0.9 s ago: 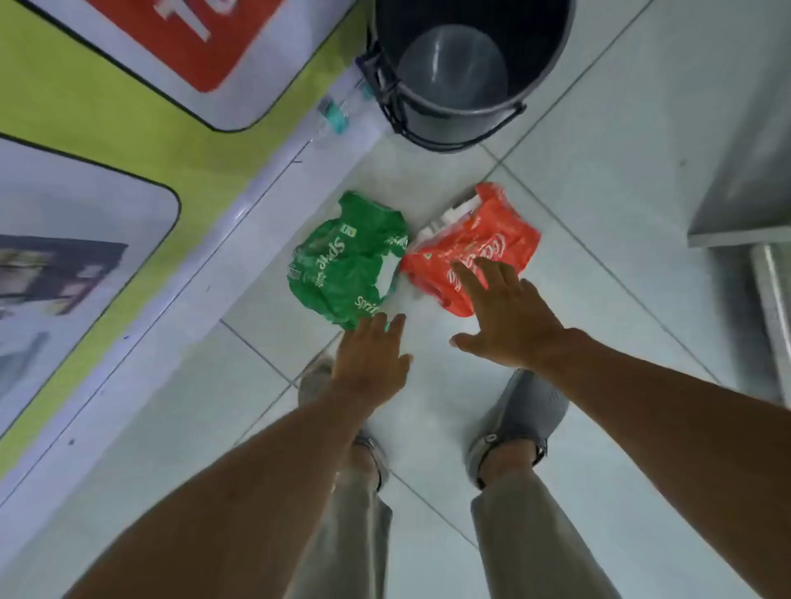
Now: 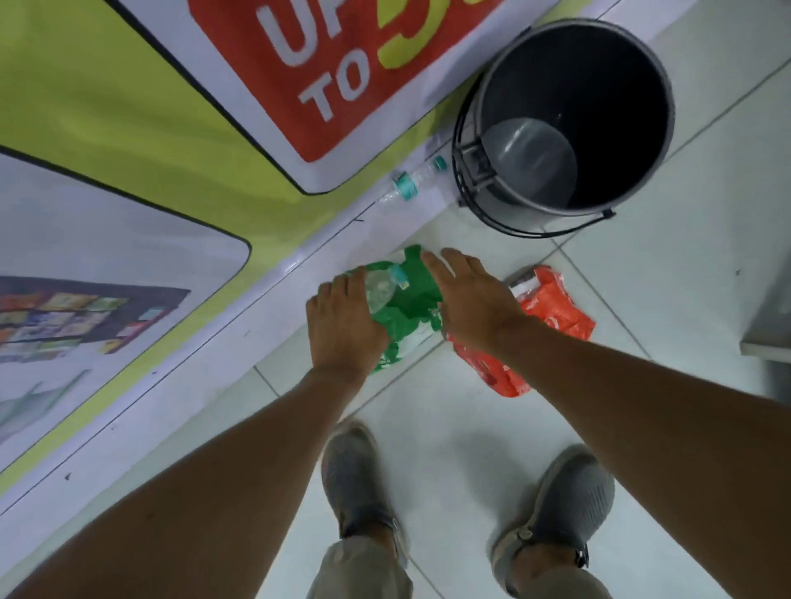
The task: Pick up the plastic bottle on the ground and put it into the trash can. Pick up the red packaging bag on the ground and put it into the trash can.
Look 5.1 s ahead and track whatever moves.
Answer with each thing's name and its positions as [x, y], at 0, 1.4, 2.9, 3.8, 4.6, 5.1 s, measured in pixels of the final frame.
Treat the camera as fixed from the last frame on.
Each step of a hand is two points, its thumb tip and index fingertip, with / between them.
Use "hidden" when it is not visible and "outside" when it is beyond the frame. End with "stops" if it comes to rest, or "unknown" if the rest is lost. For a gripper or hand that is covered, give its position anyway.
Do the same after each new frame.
clear plastic bottle with teal cap: [378, 288] [455, 214] [531, 168] [531, 168] hidden hidden
clear plastic bottle with teal cap: [412, 184] [585, 186] [555, 152] [555, 152] hidden hidden
red Coca-Cola packaging bag: [525, 327] [525, 327] [525, 327] [503, 333] [560, 176] [543, 155]
left hand: [363, 332]/[360, 279] [477, 256]/[464, 168] [527, 377]/[536, 317] [531, 389]/[531, 341] [645, 223]/[697, 118] [461, 260]/[474, 184]
right hand: [450, 312]/[430, 250] [630, 209]/[587, 158] [614, 373]/[588, 318] [557, 375]/[564, 345] outside/[783, 165] [615, 190]/[601, 157]

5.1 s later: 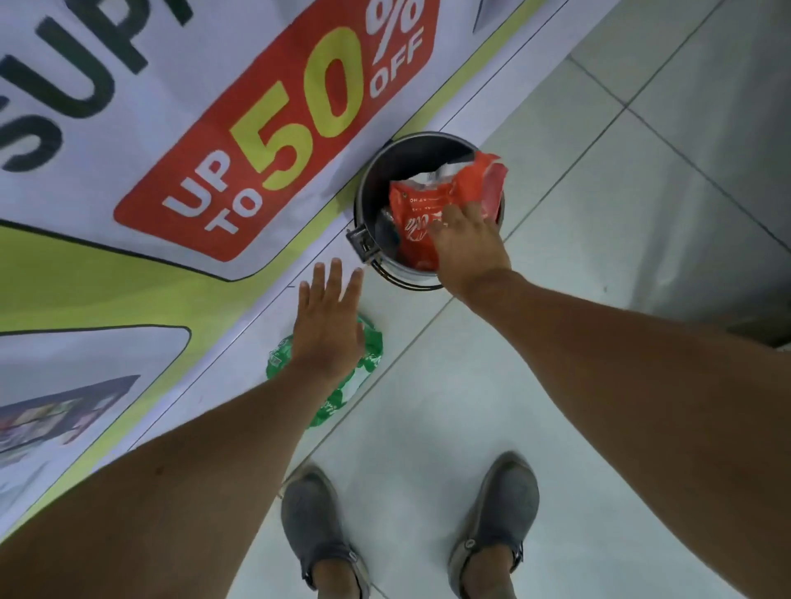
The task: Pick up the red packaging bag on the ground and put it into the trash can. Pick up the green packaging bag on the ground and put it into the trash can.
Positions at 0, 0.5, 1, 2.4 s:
red Coca-Cola packaging bag: [445, 207] [489, 189] stops
green Sprite packaging bag: [331, 367] [331, 367] [324, 362] [429, 198]
left hand: [356, 321]/[354, 264] [333, 401]/[305, 347] [333, 410]/[320, 360] [365, 311]/[348, 253]
right hand: [454, 258]/[443, 234] [380, 381]/[351, 343] [370, 376]/[361, 367] [453, 266]/[430, 209]

